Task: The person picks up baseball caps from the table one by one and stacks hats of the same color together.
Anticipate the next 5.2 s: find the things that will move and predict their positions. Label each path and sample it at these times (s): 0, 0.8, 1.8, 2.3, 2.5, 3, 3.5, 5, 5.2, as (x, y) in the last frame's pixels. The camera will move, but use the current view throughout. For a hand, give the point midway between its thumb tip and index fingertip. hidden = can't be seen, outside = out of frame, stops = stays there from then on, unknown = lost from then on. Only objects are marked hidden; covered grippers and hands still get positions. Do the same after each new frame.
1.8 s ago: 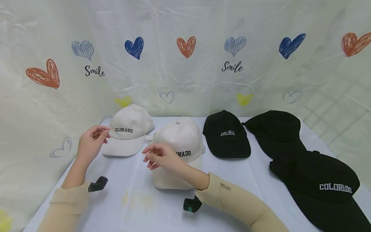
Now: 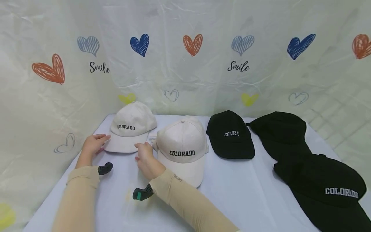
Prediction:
white COLORADO baseball cap: (130, 127) (130, 124) (123, 121) (119, 117) (119, 115) (121, 109) (130, 106) (162, 104) (167, 105)
left hand: (111, 135) (112, 138) (102, 129) (95, 127) (95, 126) (96, 122) (105, 119) (139, 118) (144, 119)
right hand: (145, 144) (145, 142) (143, 137) (142, 133) (143, 130) (146, 125) (157, 123) (192, 120) (197, 121)

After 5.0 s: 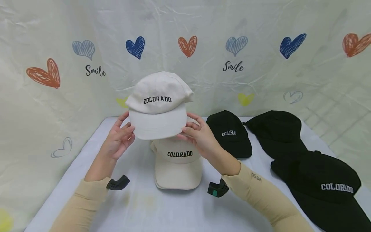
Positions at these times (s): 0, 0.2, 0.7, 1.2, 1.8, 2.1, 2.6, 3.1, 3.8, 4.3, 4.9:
white COLORADO baseball cap: (159, 105) (164, 106) (172, 108) (175, 109) (178, 112) (178, 114) (180, 118) (180, 121) (182, 126) (183, 132) (183, 139)
left hand: (136, 120) (141, 120) (150, 121) (155, 120) (159, 122) (160, 124) (160, 128) (160, 132) (162, 137) (162, 141) (162, 147)
right hand: (189, 120) (194, 121) (202, 123) (206, 121) (209, 122) (210, 125) (210, 132) (210, 134) (212, 141) (212, 147) (209, 157)

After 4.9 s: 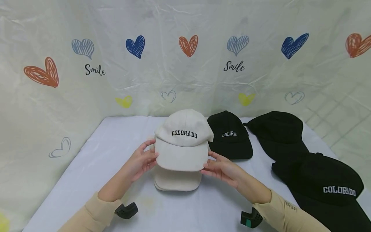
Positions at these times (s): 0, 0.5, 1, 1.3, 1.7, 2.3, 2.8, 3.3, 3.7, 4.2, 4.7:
white COLORADO baseball cap: (183, 139) (182, 146) (182, 146) (182, 146) (181, 147) (179, 151) (177, 153) stops
left hand: (161, 148) (161, 155) (161, 148) (162, 147) (161, 151) (159, 157) stops
right hand: (210, 159) (206, 167) (206, 161) (207, 160) (206, 159) (204, 166) (203, 171) (205, 163) (204, 162) (204, 166) (204, 168)

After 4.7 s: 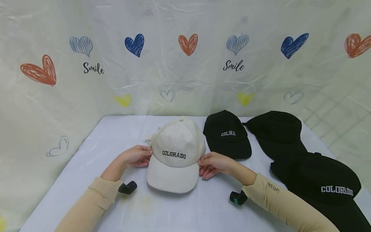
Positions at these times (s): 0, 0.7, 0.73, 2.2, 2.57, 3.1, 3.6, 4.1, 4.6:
left hand: (159, 155) (154, 146) (154, 145) (224, 148) (228, 146) (226, 148) (223, 147) (220, 146) (220, 145)
right hand: (203, 167) (213, 159) (213, 158) (249, 140) (253, 138) (255, 140) (256, 139) (259, 140) (263, 140)

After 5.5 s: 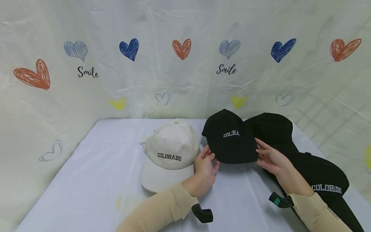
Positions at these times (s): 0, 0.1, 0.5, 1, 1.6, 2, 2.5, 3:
black COLIRA baseball cap: (230, 137) (231, 138) (232, 144) (231, 152) (233, 156) (234, 158) (234, 161) (232, 162)
left hand: (216, 149) (217, 150) (216, 158) (216, 165) (217, 168) (218, 170) (219, 174) (217, 177)
right hand: (259, 143) (258, 144) (261, 150) (262, 158) (266, 166) (267, 167) (263, 167) (261, 168)

